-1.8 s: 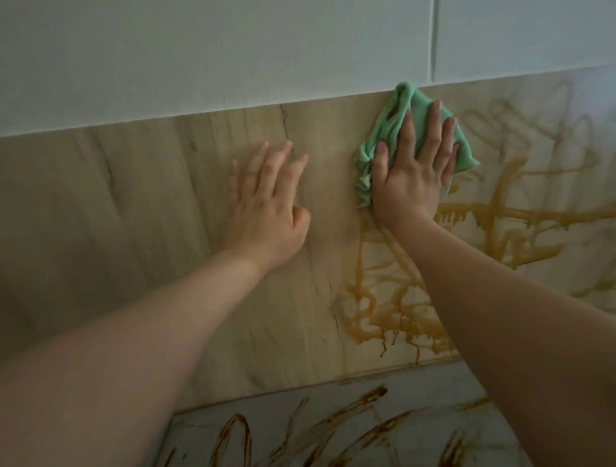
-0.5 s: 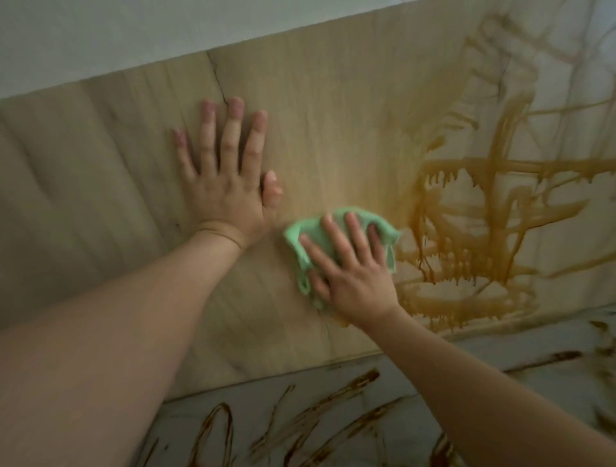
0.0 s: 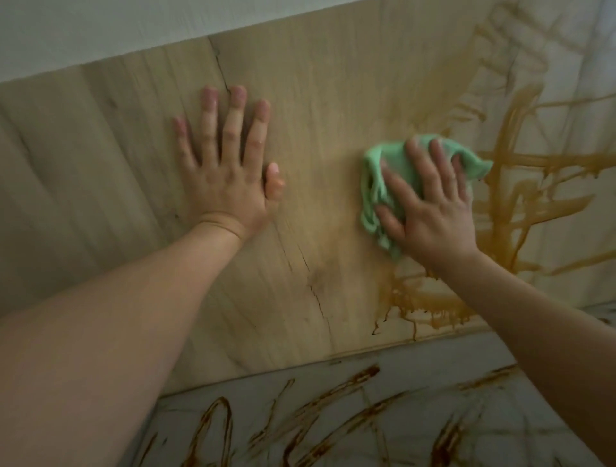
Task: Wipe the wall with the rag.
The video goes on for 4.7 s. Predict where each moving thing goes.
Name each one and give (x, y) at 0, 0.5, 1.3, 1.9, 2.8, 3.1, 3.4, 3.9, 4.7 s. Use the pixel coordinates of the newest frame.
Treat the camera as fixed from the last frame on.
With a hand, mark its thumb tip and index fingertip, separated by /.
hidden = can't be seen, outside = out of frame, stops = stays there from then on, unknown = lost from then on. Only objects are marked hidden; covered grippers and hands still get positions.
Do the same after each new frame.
green rag: (414, 183) (363, 256) (374, 315) (424, 298) (384, 314) (426, 318) (423, 320) (437, 282) (473, 66)
left hand: (269, 157)/(254, 102) (272, 163)/(257, 103) (342, 273)/(333, 281) (390, 250)/(386, 266) (339, 222)/(357, 182) (339, 222)/(357, 182) (340, 224)/(358, 183) (339, 223)/(357, 183) (331, 234)/(348, 192)
right hand: (381, 202)/(388, 156) (360, 264)/(342, 230) (420, 261)/(374, 281) (477, 266)/(435, 271) (372, 290)/(404, 302) (419, 293)/(445, 311) (415, 301)/(443, 313) (420, 254)/(459, 260) (409, 88)/(453, 32)

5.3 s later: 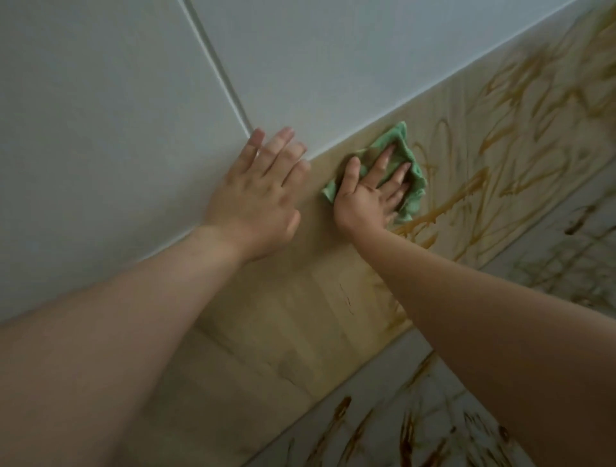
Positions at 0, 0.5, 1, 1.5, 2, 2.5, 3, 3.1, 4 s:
green rag: (380, 173) (405, 163) (396, 206) (383, 239) (368, 240) (407, 294) (451, 258) (432, 281) (431, 256)
left hand: (286, 205)/(295, 158) (371, 136)/(384, 96) (374, 136)/(388, 96) (376, 135)/(389, 96) (375, 139)/(391, 93) (410, 134)/(432, 91) (412, 131)/(431, 90) stops
right hand: (351, 162)/(385, 149) (381, 156)/(415, 153) (386, 190)/(409, 201) (386, 223)/(401, 239) (385, 220)/(398, 241) (424, 278)/(424, 294) (460, 246)/(464, 260) (441, 267)/(443, 281) (449, 233)/(426, 250)

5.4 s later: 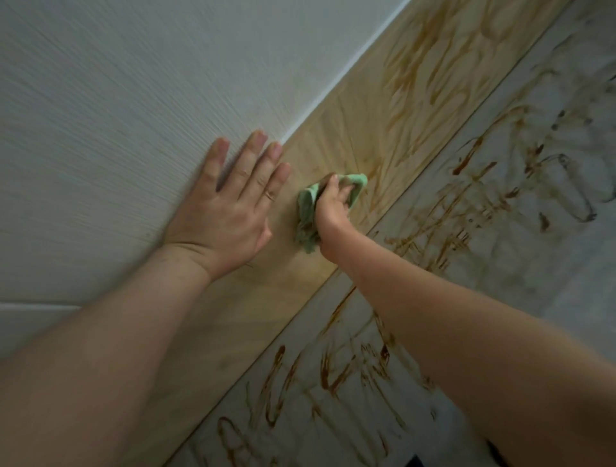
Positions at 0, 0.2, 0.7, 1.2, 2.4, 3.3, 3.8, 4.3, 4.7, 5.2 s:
green rag: (322, 204) (341, 161) (407, 81) (440, 40) (400, 165) (361, 232) (425, 130) (456, 94) (524, 126) (507, 122)
left hand: (267, 209)/(281, 155) (263, 220)/(279, 158) (366, 110)/(383, 46) (389, 91)/(416, 15) (397, 97)/(415, 48) (400, 100)/(416, 48) (398, 103)/(415, 47) (403, 99)/(418, 25) (552, 114)/(515, 95) (500, 83)/(481, 102)
right hand: (334, 177)/(349, 185) (350, 138)/(364, 134) (377, 87)/(401, 60) (417, 41)/(441, 14) (404, 156)/(408, 160) (378, 214)/(363, 227) (436, 109)/(441, 116) (491, 66)/(449, 78) (569, 70)/(495, 101) (573, 5)/(473, 132)

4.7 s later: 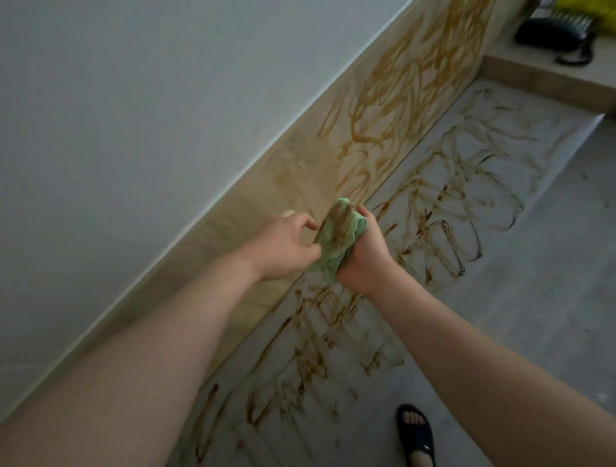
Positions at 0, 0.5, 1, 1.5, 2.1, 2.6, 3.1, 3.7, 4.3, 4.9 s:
green rag: (338, 236) (256, 269) (167, 266) (149, 248) (330, 141) (326, 121) (292, 171) (366, 169) (314, 173) (359, 119)
left hand: (325, 243)/(319, 222) (230, 261)/(239, 260) (111, 229)/(157, 236) (86, 222)/(134, 227) (218, 194)/(242, 209) (284, 94)/(315, 117) (274, 139)/(263, 138) (318, 116)/(322, 122) (302, 108)/(298, 107) (342, 84)/(340, 62)
right hand: (357, 205)/(323, 217) (278, 216)/(260, 262) (149, 246)/(155, 242) (156, 185)/(186, 195) (266, 50)/(268, 98) (313, 61)/(299, 72) (356, 96)/(351, 99) (384, 136)/(357, 152) (316, 156)/(321, 168) (354, 109)/(369, 114)

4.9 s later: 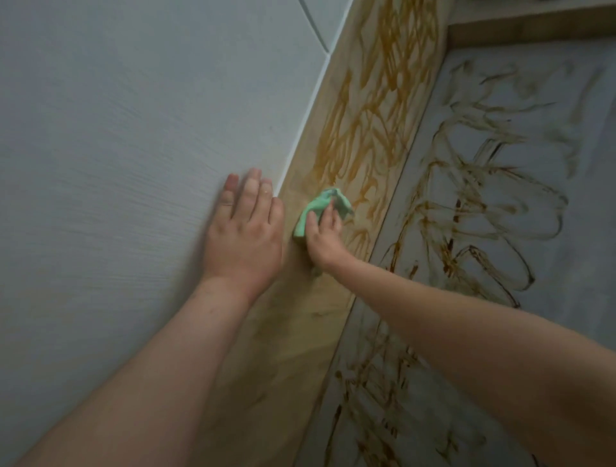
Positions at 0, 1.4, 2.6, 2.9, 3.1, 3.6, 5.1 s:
green rag: (322, 214) (363, 244) (342, 189) (337, 122) (342, 120) (365, 103) (380, 163)
left hand: (276, 229)/(266, 198) (304, 224)/(297, 172) (300, 221)/(294, 172) (300, 221)/(292, 172) (302, 222)/(293, 173) (301, 220)/(293, 174) (356, 106)/(356, 72)
right hand: (310, 211)/(332, 198) (364, 238)/(368, 242) (335, 185)/(352, 184) (325, 125)/(346, 110) (327, 126)/(349, 115) (358, 100)/(373, 101) (380, 149)/(386, 162)

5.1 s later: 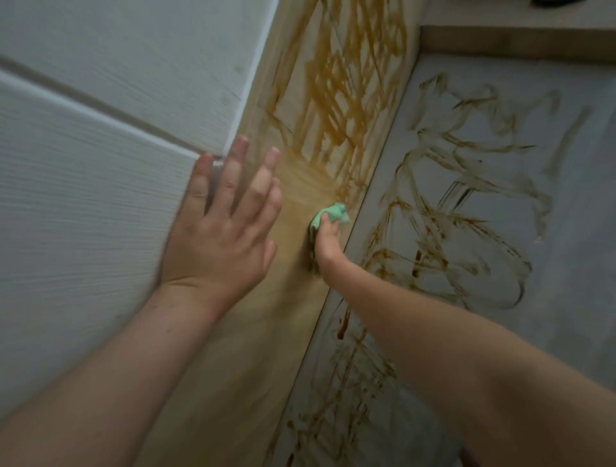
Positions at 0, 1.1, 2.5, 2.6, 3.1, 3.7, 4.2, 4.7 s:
green rag: (327, 226) (342, 252) (317, 37) (331, 35) (358, 107) (337, 175) (323, 238) (340, 195)
left hand: (270, 229)/(270, 173) (274, 233)/(268, 184) (260, 228)/(261, 190) (262, 228)/(260, 189) (267, 225)/(262, 192) (271, 237)/(262, 194) (341, 254)/(315, 218) (295, 194)/(315, 175)
right hand: (326, 214)/(336, 219) (342, 234)/(340, 245) (291, 64)/(313, 19) (316, 45)/(342, 27) (356, 83)/(369, 93) (356, 144)/(328, 156) (340, 179)/(290, 216) (391, 149)/(366, 177)

